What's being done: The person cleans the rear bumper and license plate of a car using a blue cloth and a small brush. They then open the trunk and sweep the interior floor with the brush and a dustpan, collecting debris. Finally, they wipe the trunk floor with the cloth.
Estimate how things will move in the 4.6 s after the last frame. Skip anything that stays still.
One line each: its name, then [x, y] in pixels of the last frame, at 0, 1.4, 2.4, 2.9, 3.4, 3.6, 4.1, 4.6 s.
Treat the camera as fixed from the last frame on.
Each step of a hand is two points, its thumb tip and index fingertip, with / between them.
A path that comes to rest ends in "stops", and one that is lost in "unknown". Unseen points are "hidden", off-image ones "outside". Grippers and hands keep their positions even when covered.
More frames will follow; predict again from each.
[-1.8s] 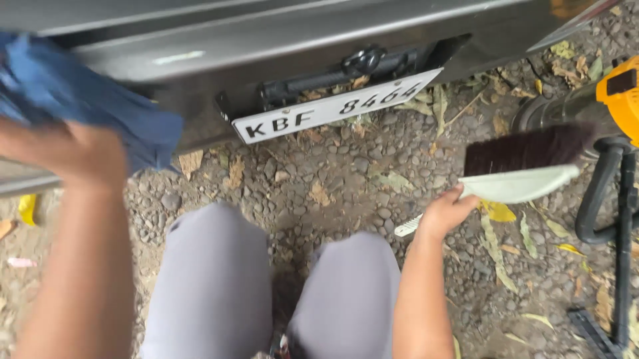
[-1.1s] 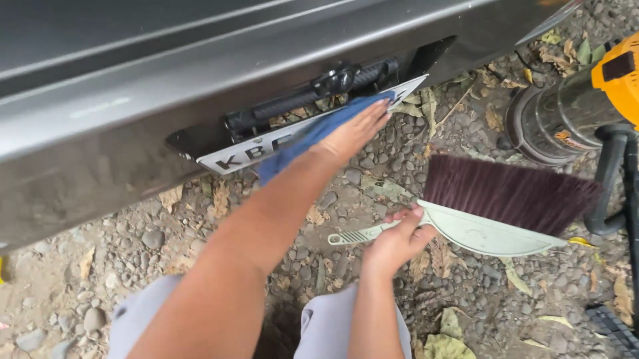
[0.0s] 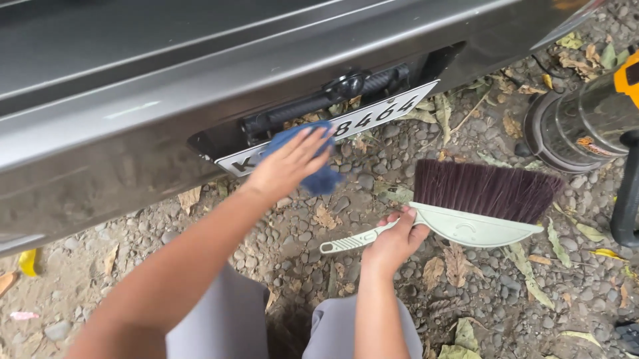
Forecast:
dark blue cloth: [305, 155] [277, 144] [279, 142] [294, 134] [240, 151] [243, 149] [234, 139] [240, 138]
pale green hand brush with maroon bristles: [467, 214] [442, 196] [432, 189] [440, 191] [443, 194] [441, 189] [445, 190] [447, 192]
left hand: [309, 167]/[333, 146] [266, 134]/[261, 123] [328, 108]/[332, 116] [321, 124]/[316, 117] [248, 142]/[251, 151] [251, 142]/[255, 149] [272, 134]/[276, 140] [258, 144]/[267, 138]
right hand: [417, 208]/[408, 207] [402, 200]/[394, 199] [391, 196]/[386, 196] [395, 199]/[394, 198] [404, 199]/[400, 203] [403, 197]/[398, 200] [409, 197]/[402, 197] [408, 197]/[400, 196]

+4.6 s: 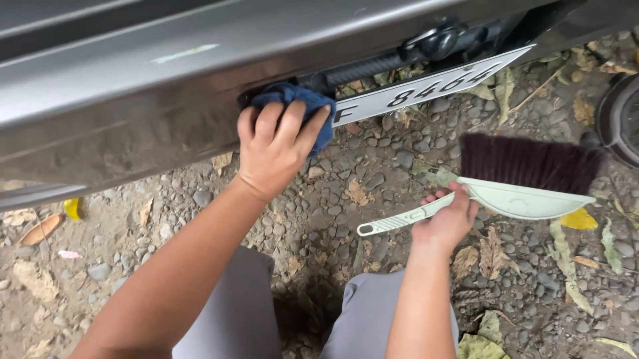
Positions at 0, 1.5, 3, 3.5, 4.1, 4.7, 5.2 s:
dark blue cloth: [295, 108] [257, 157] [394, 84] outside outside outside outside
pale green hand brush with maroon bristles: [514, 189] [524, 193] [532, 185] [529, 184] [531, 191] [509, 174] [518, 177]
left hand: [315, 116]/[325, 110] [320, 157]/[321, 161] [338, 50]/[324, 21] [432, 36]/outside outside [285, 18]/outside outside
right hand: [465, 190]/[455, 187] [476, 192]/[465, 190] [477, 187]/[472, 185] [476, 183]/[470, 182] [475, 189]/[472, 187] [462, 177]/[456, 173] [474, 182]/[467, 180]

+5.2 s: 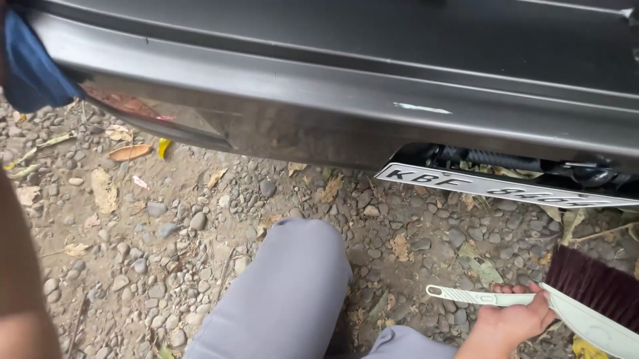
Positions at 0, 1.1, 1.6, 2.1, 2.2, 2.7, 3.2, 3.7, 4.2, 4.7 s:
dark blue cloth: [35, 70] hidden outside [276, 37] [281, 43] [287, 21] [302, 28] outside [457, 285] outside
pale green hand brush with maroon bristles: [589, 309] [622, 323] outside outside outside outside outside outside outside outside
right hand: [541, 295]/[535, 289] [555, 291]/[552, 286] outside outside outside outside outside outside outside outside

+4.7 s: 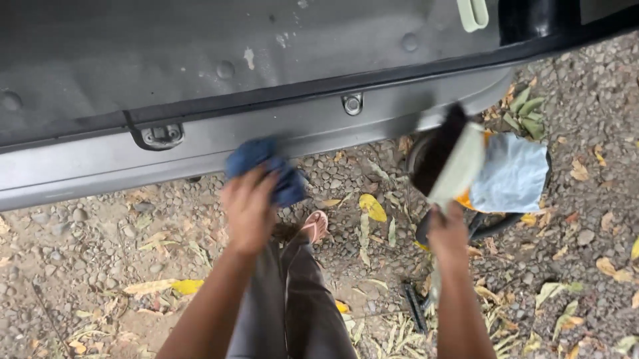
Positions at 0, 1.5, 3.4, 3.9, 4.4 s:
dark blue cloth: [268, 172] [201, 249] [147, 53] [149, 57] [148, 48]
pale green hand brush with maroon bristles: [451, 165] [370, 157] hidden hidden [365, 32]
left hand: [278, 192]/[276, 173] [205, 246]/[185, 248] [200, 27]/[157, 8] [204, 33]/[164, 17] [198, 25]/[164, 11]
right hand: [428, 205]/[439, 209] [370, 200]/[364, 211] unknown

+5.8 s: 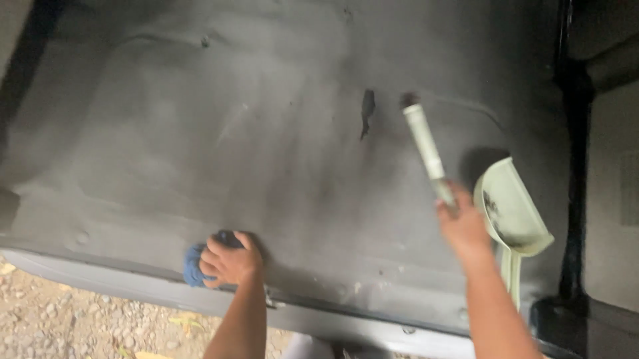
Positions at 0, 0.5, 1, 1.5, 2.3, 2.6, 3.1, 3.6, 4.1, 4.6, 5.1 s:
dark blue cloth: [210, 259] [197, 264] [198, 262] [232, 214] [500, 333] [512, 334] [512, 336] outside [373, 350] [317, 292] [354, 311]
pale green hand brush with maroon bristles: [423, 140] [224, 232] [448, 236] [375, 274] outside outside [573, 333] [542, 310] [592, 119] [584, 270] [536, 145]
pale green dustpan: [512, 217] [512, 217] [512, 217] [512, 217] [490, 208] [485, 209] [496, 210] [449, 225] [378, 207] [339, 170] [356, 179]
left hand: [238, 236]/[214, 240] [235, 240]/[217, 242] [213, 261]/[206, 265] [243, 227]/[236, 207] [530, 311]/[506, 316] [532, 311]/[522, 306] [537, 308]/[518, 301] [469, 324]/[458, 324] [388, 310]/[388, 316] [336, 259]/[336, 263] [367, 273]/[370, 274]
right hand: [435, 207]/[447, 189] [266, 268]/[258, 257] [446, 296]/[451, 274] [409, 356]/[406, 315] outside outside outside outside/[566, 350] [595, 163]/[590, 152] [594, 335]/[587, 305] [533, 192]/[530, 176]

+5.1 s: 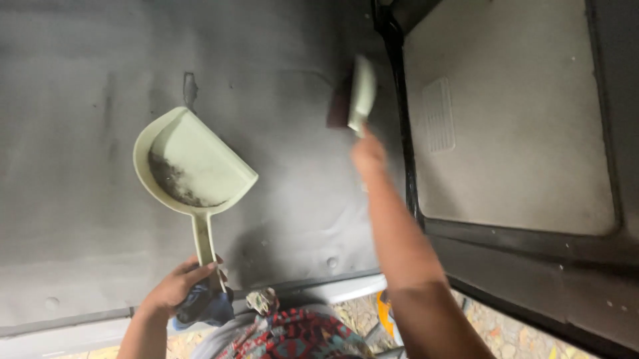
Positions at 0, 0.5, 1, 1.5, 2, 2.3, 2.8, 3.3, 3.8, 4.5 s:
dark blue cloth: [205, 304] [180, 321] [186, 317] [206, 278] [226, 262] [206, 279] [200, 296] [184, 301] [189, 310] [179, 319]
pale green hand brush with maroon bristles: [356, 97] [405, 143] [239, 87] [339, 34] outside [392, 10] [398, 154] [400, 315] [388, 280] [430, 346]
pale green dustpan: [193, 172] [175, 177] [137, 190] [153, 159] [182, 139] [165, 140] [167, 160] [197, 177] [169, 205] [168, 215]
left hand: [213, 264]/[222, 262] [188, 281]/[200, 281] [182, 294]/[187, 284] [200, 263]/[203, 253] [219, 253]/[221, 243] [207, 260]/[209, 251] [206, 270]/[208, 266] [200, 270]/[203, 262] [196, 277]/[197, 277] [188, 285]/[189, 282]
right hand: [364, 142]/[362, 126] [409, 185]/[409, 166] [269, 129]/[263, 115] [366, 90]/[352, 79] [397, 38]/[383, 11] [413, 57]/[404, 37] [406, 206]/[403, 183] outside/[406, 350] [374, 354]/[382, 323] outside

